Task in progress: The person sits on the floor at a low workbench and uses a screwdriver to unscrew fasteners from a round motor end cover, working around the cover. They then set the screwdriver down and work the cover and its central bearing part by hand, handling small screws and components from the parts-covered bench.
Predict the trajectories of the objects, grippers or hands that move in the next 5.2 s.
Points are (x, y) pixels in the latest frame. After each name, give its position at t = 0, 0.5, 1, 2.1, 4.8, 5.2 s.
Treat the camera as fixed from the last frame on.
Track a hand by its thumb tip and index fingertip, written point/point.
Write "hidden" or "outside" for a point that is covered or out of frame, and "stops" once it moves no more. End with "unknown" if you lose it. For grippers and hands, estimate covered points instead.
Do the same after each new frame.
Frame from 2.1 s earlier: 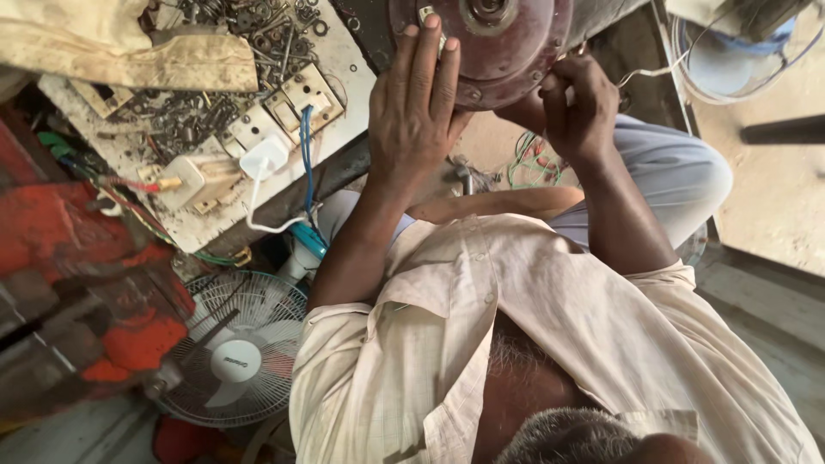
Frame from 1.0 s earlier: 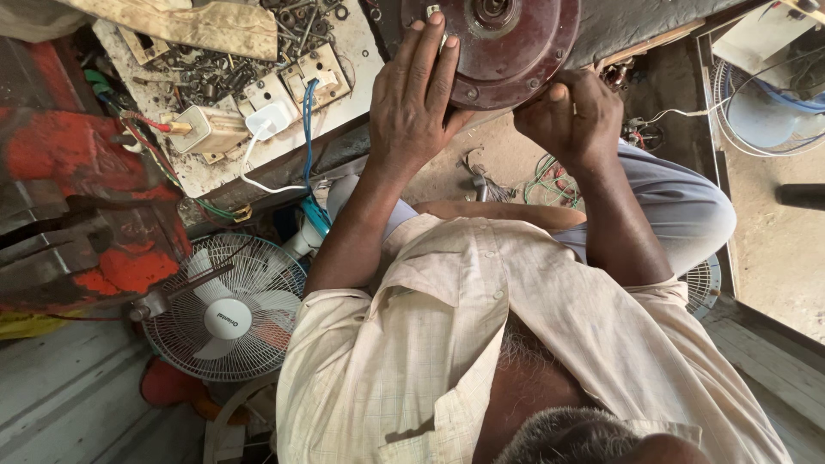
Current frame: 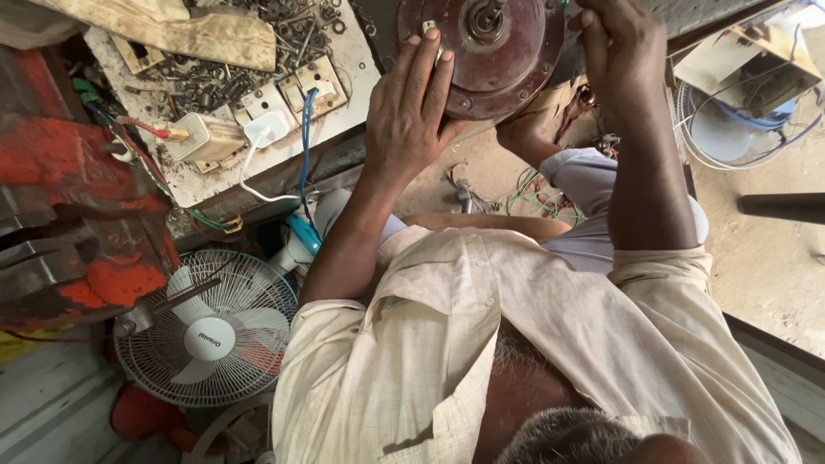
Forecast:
round maroon fan motor housing: (481, 36) (480, 32) (481, 38) (484, 56) (482, 19) (482, 19)
green-handled screwdriver: hidden hidden hidden (568, 153) (371, 71) (352, 65)
dirty beige and brown rag: (148, 23) (148, 23) (148, 23) (148, 23) (121, 62) (166, 82)
left hand: (469, 124)/(447, 51) (471, 122)/(447, 50) (468, 121)/(447, 52) (531, 103)/(521, 67) (246, 22)/(258, 0) (262, 34)/outside
right hand: (600, 12)/(592, 5) (567, 8)/outside unknown

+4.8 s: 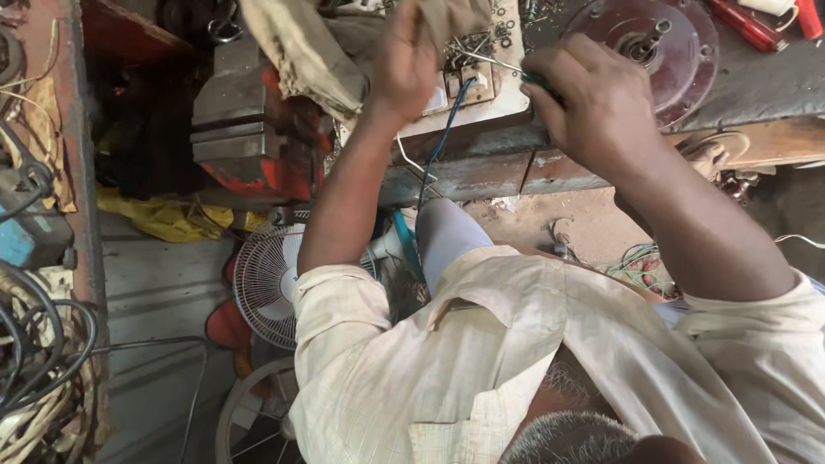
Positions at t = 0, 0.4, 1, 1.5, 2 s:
green-handled screwdriver: (526, 75) (512, 69) (490, 97) (496, 84) (506, 87)
dirty beige and brown rag: (355, 39) (378, 56) (377, 63) stops
left hand: (447, 25)/(461, 12) (455, 33)/(468, 4) (459, 31)/(457, 4) (449, 25)/(449, 8) (425, 31)/(437, 18)
right hand: (532, 91)/(538, 72) (517, 83)/(521, 63) (509, 90)/(494, 102) (501, 98)/(501, 86) (507, 101)/(520, 85)

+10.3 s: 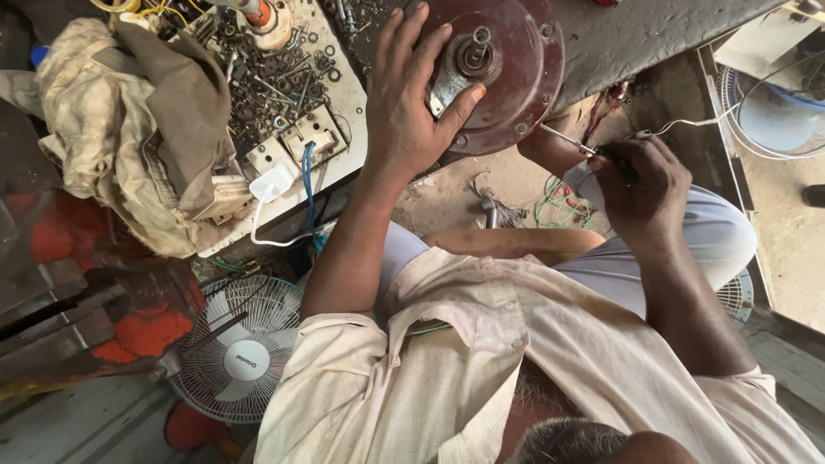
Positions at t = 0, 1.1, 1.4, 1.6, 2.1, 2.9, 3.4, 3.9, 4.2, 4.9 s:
right hand: (596, 160)/(610, 156) (583, 171)/(610, 159) (586, 169)/(611, 165) (588, 169)/(613, 164) (593, 162)/(612, 154) (593, 165)/(603, 153) (591, 164)/(603, 156) (596, 159)/(603, 155) (590, 166)/(618, 162) (589, 167)/(613, 163)

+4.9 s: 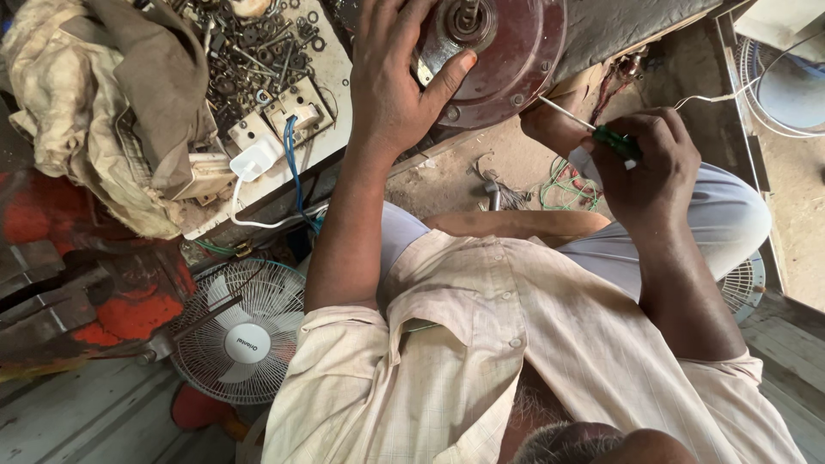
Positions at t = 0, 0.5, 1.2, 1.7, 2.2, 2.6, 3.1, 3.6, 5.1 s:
round maroon fan motor housing: (478, 39) (477, 39) (446, 8) (449, 12) (453, 16) (448, 13) (474, 19) (477, 34) (471, 28)
green-handled screwdriver: (597, 131) (591, 132) (572, 190) (577, 207) (567, 211) (551, 220) (571, 231) (571, 226) (599, 165)
left hand: (473, 59)/outside (460, 59)/outside (424, 34)/outside unknown
right hand: (590, 139)/(616, 135) (571, 146)/(594, 133) (557, 199)/(569, 188) (561, 218)/(576, 204) (554, 227)/(569, 210) (542, 234)/(552, 219) (563, 242)/(574, 226) (562, 236)/(574, 225) (592, 175)/(607, 159)

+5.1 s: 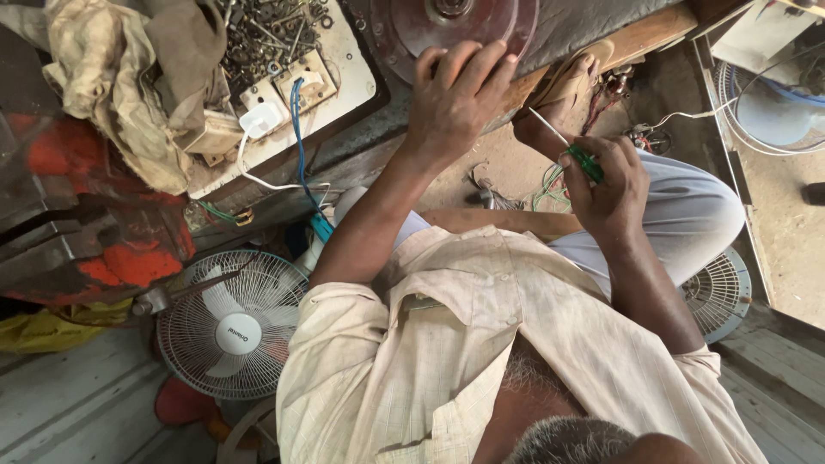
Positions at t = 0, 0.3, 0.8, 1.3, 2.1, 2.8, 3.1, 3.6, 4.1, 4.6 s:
green-handled screwdriver: (572, 150) (566, 152) (546, 140) (546, 138) (548, 130) (550, 125) (542, 126) (551, 118) (556, 115) (561, 113)
left hand: (509, 87)/(510, 55) (507, 91)/(492, 72) (508, 96)/(494, 71) (510, 94)/(493, 71) (509, 90)/(495, 71) (506, 84)/(495, 66) (502, 84)/(490, 67) (499, 85)/(490, 67) (496, 91)/(494, 60) (499, 90)/(499, 61)
right hand: (566, 159)/(579, 143) (562, 160)/(573, 143) (543, 147)/(552, 132) (542, 146)/(550, 131) (543, 139)/(558, 113) (541, 130)/(553, 120) (537, 135)/(554, 122) (541, 125)/(559, 116) (552, 112)/(560, 105) (555, 106)/(564, 106)

